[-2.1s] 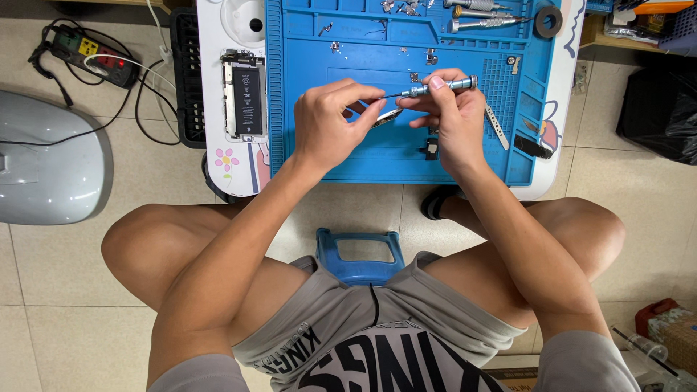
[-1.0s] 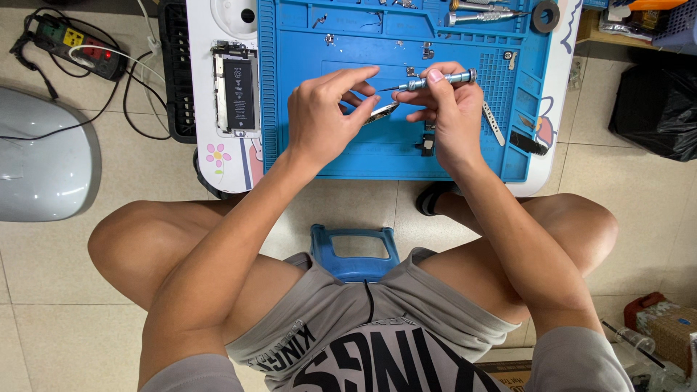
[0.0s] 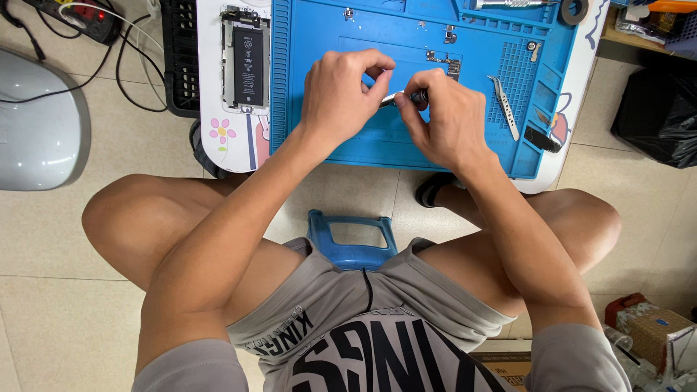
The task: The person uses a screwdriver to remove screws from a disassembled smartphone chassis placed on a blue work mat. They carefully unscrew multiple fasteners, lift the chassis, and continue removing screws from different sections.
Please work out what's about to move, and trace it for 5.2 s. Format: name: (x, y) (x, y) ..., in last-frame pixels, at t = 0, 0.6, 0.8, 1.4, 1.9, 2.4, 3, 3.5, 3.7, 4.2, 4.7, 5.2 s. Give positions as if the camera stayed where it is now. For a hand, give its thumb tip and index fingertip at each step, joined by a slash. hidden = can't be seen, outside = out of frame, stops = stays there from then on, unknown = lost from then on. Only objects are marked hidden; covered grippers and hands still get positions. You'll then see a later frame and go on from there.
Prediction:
silver smartphone chassis: (384, 101) (385, 100) (385, 99) (385, 99) (385, 99) (385, 100) (384, 100) (387, 99) (397, 94) (399, 104) stops
left hand: (386, 71)/(393, 71) (386, 71)/(392, 69) (383, 70)/(391, 69) (384, 70)/(391, 70) (384, 71)/(391, 70) (383, 71)/(391, 72) (381, 72)/(390, 72) (391, 68)/(393, 74) (391, 77)/(404, 69) (364, 108)/(381, 100) (368, 106)/(380, 101) (368, 101)/(381, 101)
right hand: (401, 92)/(414, 91) (398, 94)/(408, 94) (397, 93)/(408, 95) (398, 94)/(408, 96) (396, 94)/(407, 96) (396, 94)/(406, 96) (395, 100)/(406, 100) (403, 95)/(415, 95) (413, 89)/(424, 89) (415, 95)/(422, 93) stops

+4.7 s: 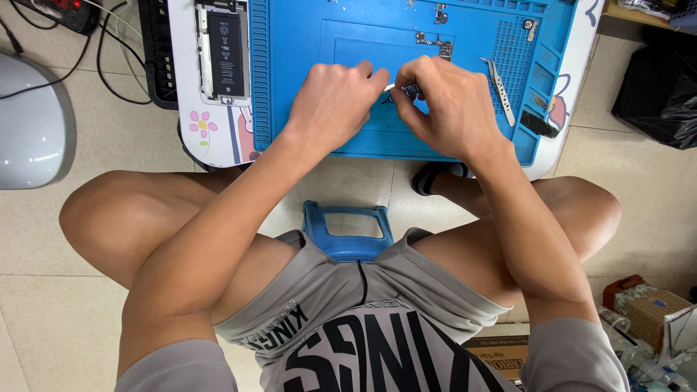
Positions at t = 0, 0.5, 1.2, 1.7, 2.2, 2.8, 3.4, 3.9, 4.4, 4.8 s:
blue metal precision screwdriver: (408, 93) (408, 92) (408, 92) (460, 88) (466, 75) (438, 77) (446, 73) (450, 71) stops
left hand: (355, 93)/(367, 88) (355, 88)/(368, 88) (354, 88)/(363, 91) (358, 98)/(372, 84) (396, 80)/(402, 64) (391, 82)/(403, 76) (392, 76)/(402, 79) (393, 77)/(402, 81) (392, 76)/(403, 76) (393, 77)/(398, 73)
right hand: (401, 85)/(406, 84) (398, 84)/(407, 84) (399, 86)/(406, 84) (458, 73)/(483, 47) (481, 50)/(475, 56) (451, 59)/(446, 60) (460, 54)/(463, 51) (455, 61)/(443, 61) (461, 57)/(449, 59) (459, 57)/(450, 58)

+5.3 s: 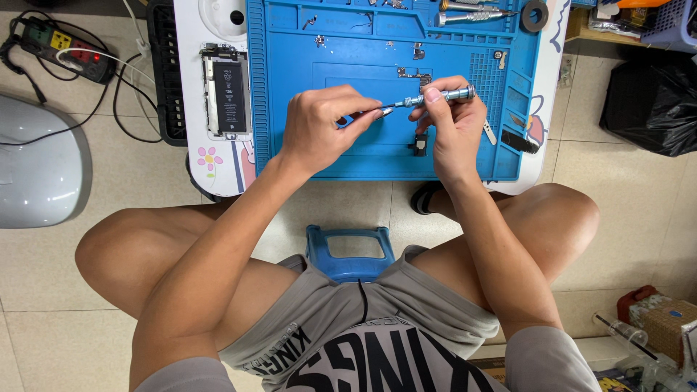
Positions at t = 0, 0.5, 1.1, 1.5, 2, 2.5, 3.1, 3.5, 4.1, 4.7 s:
left hand: (373, 107)/(382, 108) (373, 106)/(382, 106) (371, 105)/(381, 107) (371, 106)/(379, 109) (369, 105)/(379, 109) (369, 106)/(379, 110) (371, 114)/(378, 98) (370, 111)/(378, 101) (370, 109)/(378, 107) (376, 121)/(382, 75)
right hand: (431, 89)/(422, 91) (431, 90)/(423, 90) (435, 89)/(426, 91) (433, 90)/(424, 92) (431, 91)/(422, 93) (431, 91)/(422, 93) (442, 85)/(431, 89) (441, 84)/(431, 90) (435, 87)/(425, 90) (446, 82)/(435, 85)

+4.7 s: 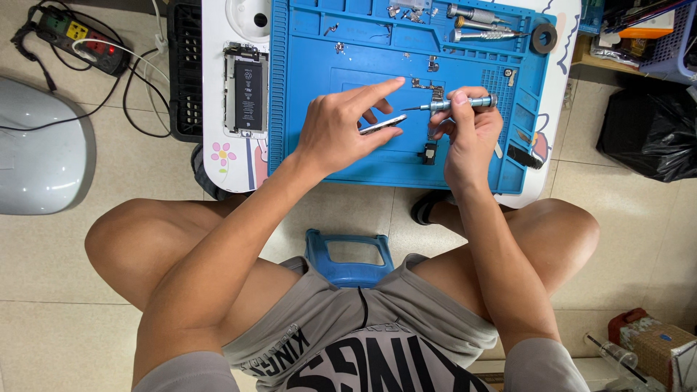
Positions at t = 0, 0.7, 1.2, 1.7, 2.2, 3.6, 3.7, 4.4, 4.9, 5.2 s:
blue metal precision screwdriver: (449, 105) (457, 103) (413, 119) (409, 123) (405, 125) (399, 128) (397, 128) (389, 122) (372, 127) (371, 126)
left hand: (391, 127)/(402, 84) (357, 121)/(382, 104) (356, 130)/(377, 114) (359, 128)/(379, 112) (360, 128)/(370, 121) (361, 129)/(364, 125) (361, 129)/(364, 125) (361, 126)/(364, 122) (361, 125)/(366, 120) (364, 124)/(361, 123)
right hand: (461, 94)/(449, 97) (474, 90)/(458, 95) (402, 109)/(406, 119) (395, 116)/(398, 121) (391, 120)/(394, 123) (385, 122)/(389, 125) (384, 122)/(389, 125) (383, 118)/(386, 119) (368, 113)/(398, 118) (379, 115)/(383, 117)

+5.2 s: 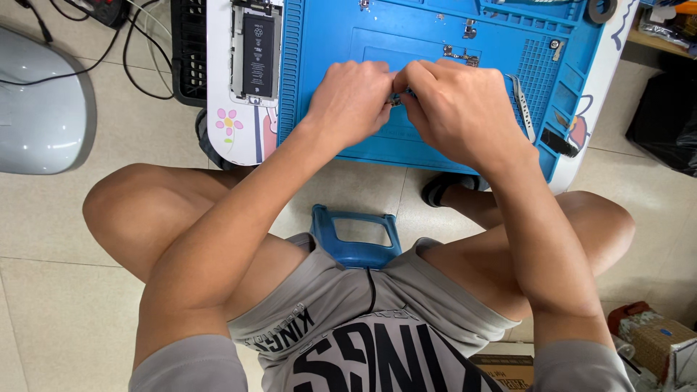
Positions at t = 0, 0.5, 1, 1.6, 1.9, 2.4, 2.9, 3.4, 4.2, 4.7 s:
blue metal precision screwdriver: (399, 100) (408, 101) (416, 101) (415, 99) (418, 99) (391, 102) stops
left hand: (387, 97)/(383, 95) (384, 98)/(380, 99) (379, 99)/(380, 94) (379, 100)/(378, 96) (379, 99)/(380, 93) (379, 96)/(381, 97) (379, 96)/(379, 99) (378, 100)/(375, 100) (375, 96)/(367, 95) (377, 98)/(376, 98)
right hand: (408, 88)/(413, 90) (411, 90)/(411, 97) (425, 97)/(429, 96) (410, 100)/(437, 93) (425, 100)/(421, 96) (415, 93)/(419, 101) (405, 89)/(410, 82) (398, 84)/(403, 74) (401, 79)/(401, 78) (402, 86)/(409, 78)

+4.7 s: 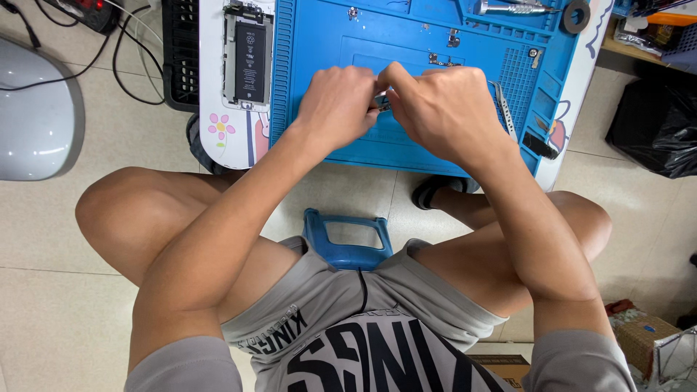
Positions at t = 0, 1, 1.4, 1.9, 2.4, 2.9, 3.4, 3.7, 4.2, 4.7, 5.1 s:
right hand: (392, 90)/(398, 83) (390, 86)/(391, 76) (393, 81)/(396, 80) (396, 81)/(405, 87) (400, 91)/(395, 88) (391, 88)/(397, 97) (383, 89)/(394, 93) (397, 86)/(396, 95) (381, 81)/(395, 85) (388, 86)/(397, 93) (393, 85)/(391, 87)

